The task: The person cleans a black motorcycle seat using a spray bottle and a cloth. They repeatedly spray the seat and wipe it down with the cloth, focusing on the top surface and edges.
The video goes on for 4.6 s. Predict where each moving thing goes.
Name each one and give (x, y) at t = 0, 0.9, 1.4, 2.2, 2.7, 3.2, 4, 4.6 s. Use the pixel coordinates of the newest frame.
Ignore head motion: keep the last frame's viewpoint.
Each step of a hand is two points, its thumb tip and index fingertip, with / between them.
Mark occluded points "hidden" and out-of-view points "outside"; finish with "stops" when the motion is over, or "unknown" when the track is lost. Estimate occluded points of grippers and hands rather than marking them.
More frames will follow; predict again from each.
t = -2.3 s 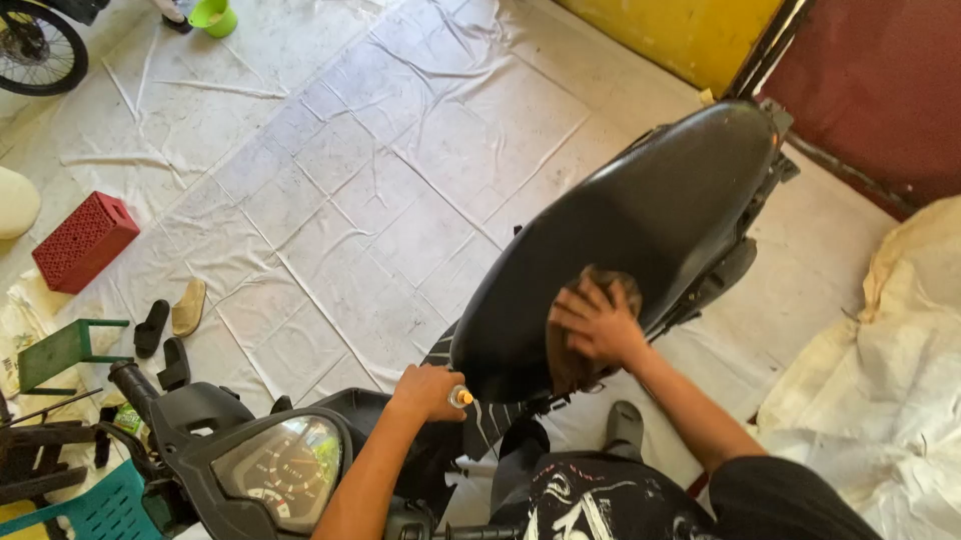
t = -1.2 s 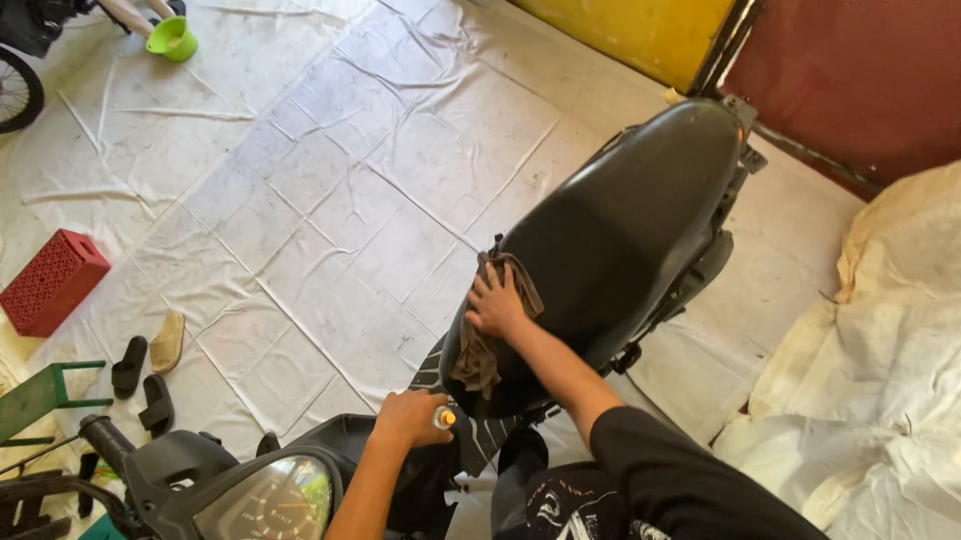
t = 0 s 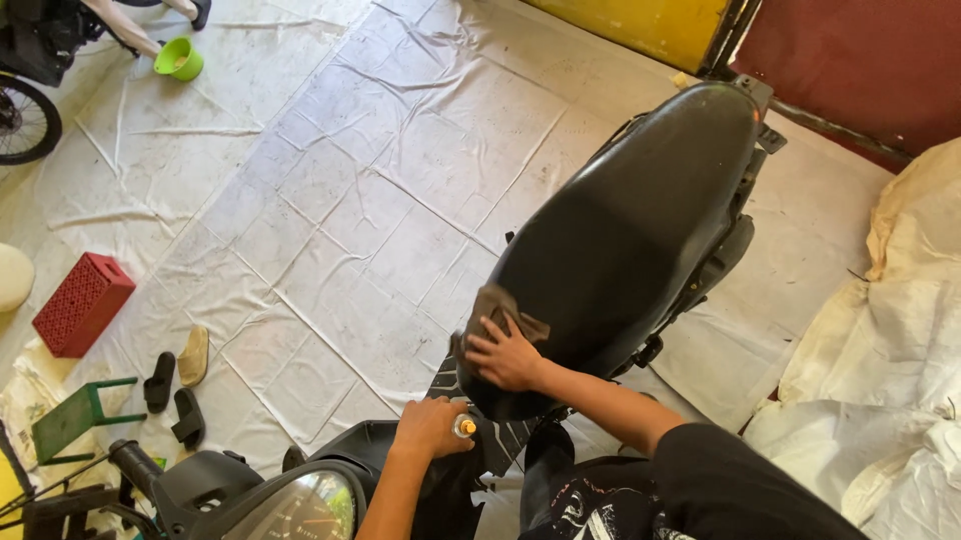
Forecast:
brown cleaning cloth: (497, 334) (604, 302) (609, 324) (585, 331) (571, 318) (552, 310) (541, 301) (513, 322)
clear spray bottle with gold nozzle: (463, 426) (460, 423) (465, 418) (467, 418) (465, 414) (469, 413) (479, 409) (479, 405)
left hand: (467, 445)/(461, 415) (467, 444)/(458, 422) (468, 441)/(463, 410) (471, 441)/(464, 411) (471, 437)/(462, 410) (478, 434)/(467, 407) (484, 431)/(475, 403) (480, 427)/(474, 400)
right hand: (479, 373)/(465, 353) (578, 298)/(584, 263) (592, 307)/(603, 275) (541, 346)/(535, 307) (531, 322)/(522, 293) (517, 328)/(511, 305) (497, 326)/(491, 306) (478, 370)/(467, 357)

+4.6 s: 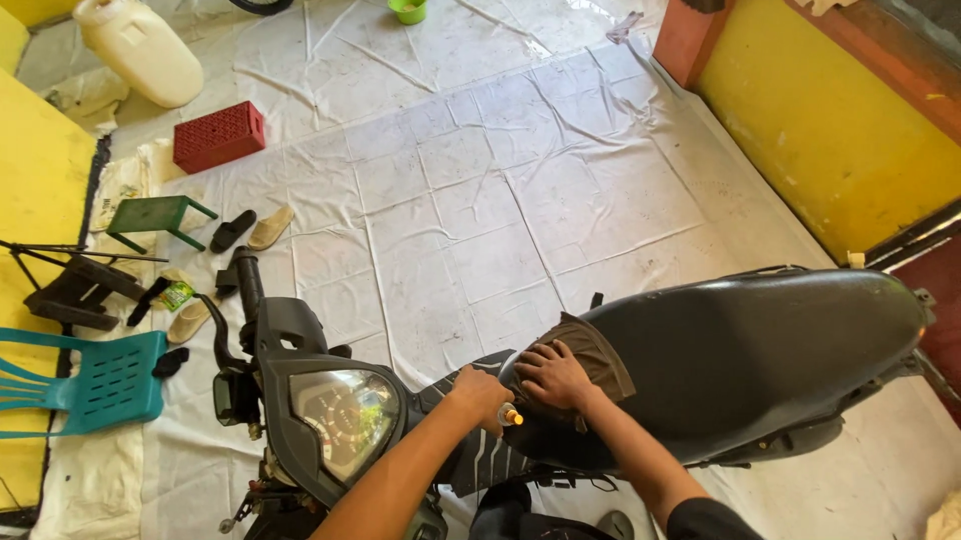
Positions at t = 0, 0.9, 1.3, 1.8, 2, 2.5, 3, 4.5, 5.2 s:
brown cleaning cloth: (578, 364) (576, 348) (562, 367) (585, 389) (587, 382) (628, 387) (644, 400) (679, 397) (712, 356)
clear spray bottle with gold nozzle: (508, 414) (507, 415) (506, 416) (504, 418) (500, 417) (497, 416) (496, 411) (545, 358) (577, 322)
left hand: (499, 433)/(504, 407) (499, 433)/(505, 407) (499, 437)/(504, 409) (498, 439)/(501, 412) (494, 438)/(497, 411) (493, 439)/(496, 412) (489, 435)/(493, 409) (529, 348)/(535, 332) (553, 272)/(589, 311)
right hand: (523, 384)/(518, 368) (546, 352)/(554, 334) (560, 353)/(569, 331) (591, 382)/(593, 352) (577, 388)/(577, 359) (606, 398)/(624, 369) (615, 409)/(628, 382) (642, 398)/(662, 369) (709, 346)/(736, 318)

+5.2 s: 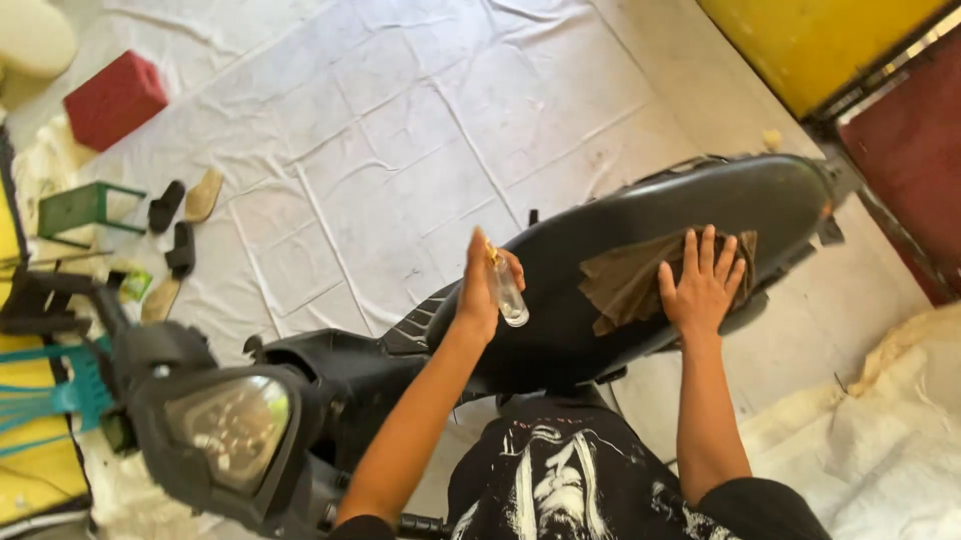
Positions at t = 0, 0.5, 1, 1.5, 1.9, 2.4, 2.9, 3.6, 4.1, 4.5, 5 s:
brown cleaning cloth: (665, 279) (659, 265) (698, 227) (735, 208) (742, 199) (711, 192) (711, 184) (705, 183) (696, 173) (686, 163) (703, 162)
clear spray bottle with gold nozzle: (505, 285) (558, 242) (573, 240) (628, 255) (595, 281) (576, 277) (564, 280) (545, 272) (540, 269) (533, 266) (525, 273)
left hand: (470, 234)/(519, 268) (603, 211)/(580, 243) (608, 216)/(586, 247) (671, 268)/(633, 271) (621, 297)/(591, 299) (611, 289)/(580, 295) (598, 294)/(563, 299) (564, 295)/(531, 288) (562, 286)/(526, 284) (559, 279)/(522, 284) (552, 278)/(517, 290)
right hand: (662, 268)/(690, 234) (655, 259)/(679, 226) (682, 215)/(709, 184) (716, 203)/(748, 169) (723, 190)/(758, 160) (678, 177)/(703, 148) (679, 167)/(704, 142) (697, 170)/(747, 145) (697, 157)/(744, 141) (671, 149)/(714, 126) (688, 164)/(737, 147)

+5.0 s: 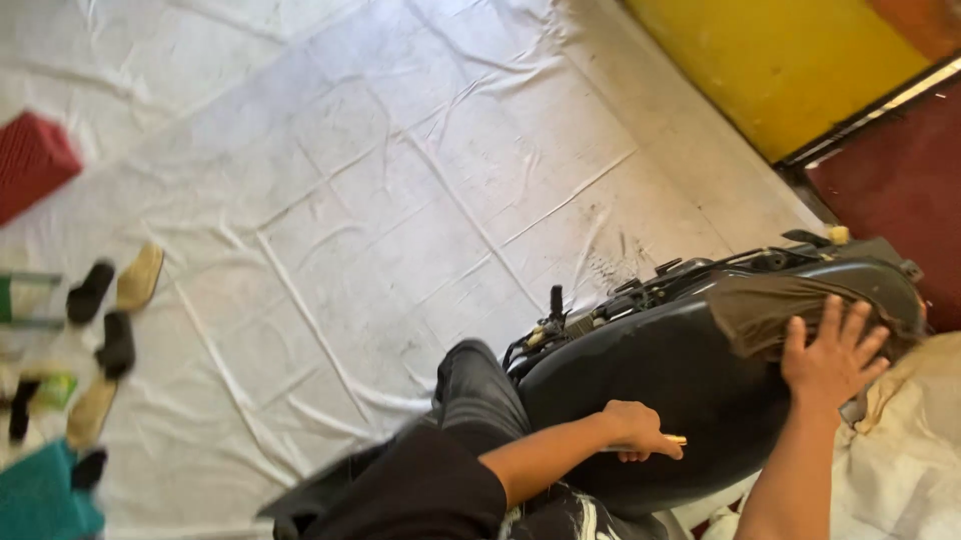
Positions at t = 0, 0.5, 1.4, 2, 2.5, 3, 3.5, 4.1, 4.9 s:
brown cleaning cloth: (806, 315) (814, 323) (791, 347) (809, 354) (817, 353) (795, 353) (790, 329) (793, 312) (805, 309)
right hand: (795, 320)/(839, 300) (794, 315)/(838, 297) (735, 347)/(749, 308) (767, 351)/(803, 317) (807, 338)/(863, 321) (759, 333)/(804, 306) (721, 320)/(755, 289) (763, 304)/(796, 274) (775, 306)/(797, 275)

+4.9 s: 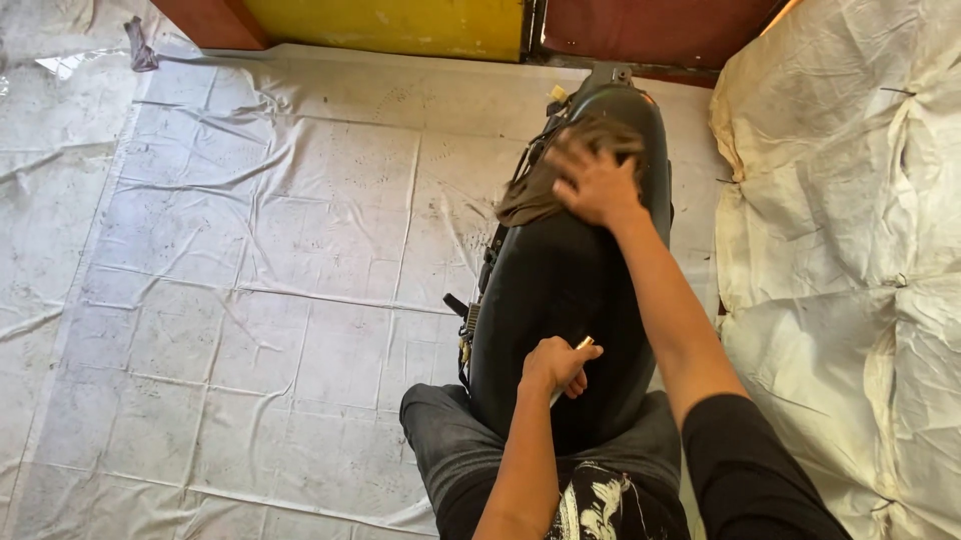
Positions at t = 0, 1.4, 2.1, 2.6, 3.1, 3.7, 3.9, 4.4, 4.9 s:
brown cleaning cloth: (572, 171) (593, 251) (611, 238) (596, 234) (594, 229) (582, 229) (594, 201) (607, 188) (587, 189)
clear spray bottle with gold nozzle: (566, 372) (555, 393) (561, 397) (558, 393) (561, 391) stops
right hand: (556, 187)/(547, 155) (581, 280)/(567, 247) (589, 239)/(604, 201) (563, 237)/(564, 202) (556, 255)/(545, 223) (557, 237)/(551, 200) (557, 207)/(568, 171) (561, 209)/(567, 174) (551, 218)/(543, 190)

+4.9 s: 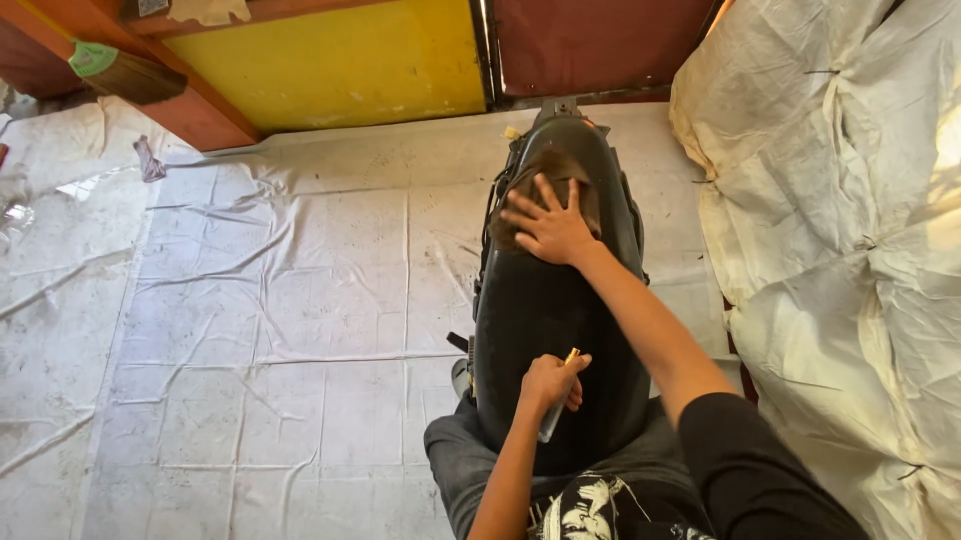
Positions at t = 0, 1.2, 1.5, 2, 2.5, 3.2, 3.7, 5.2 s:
brown cleaning cloth: (547, 207) (546, 176) (553, 180) (580, 195) (579, 231) (559, 274) (554, 245) (542, 205)
right hand: (519, 239)/(508, 215) (509, 215)/(507, 189) (538, 191)/(542, 158) (569, 214)/(574, 178) (564, 242)/(572, 206) (559, 299)/(543, 270) (549, 251)/(542, 216) (510, 233)/(509, 205)

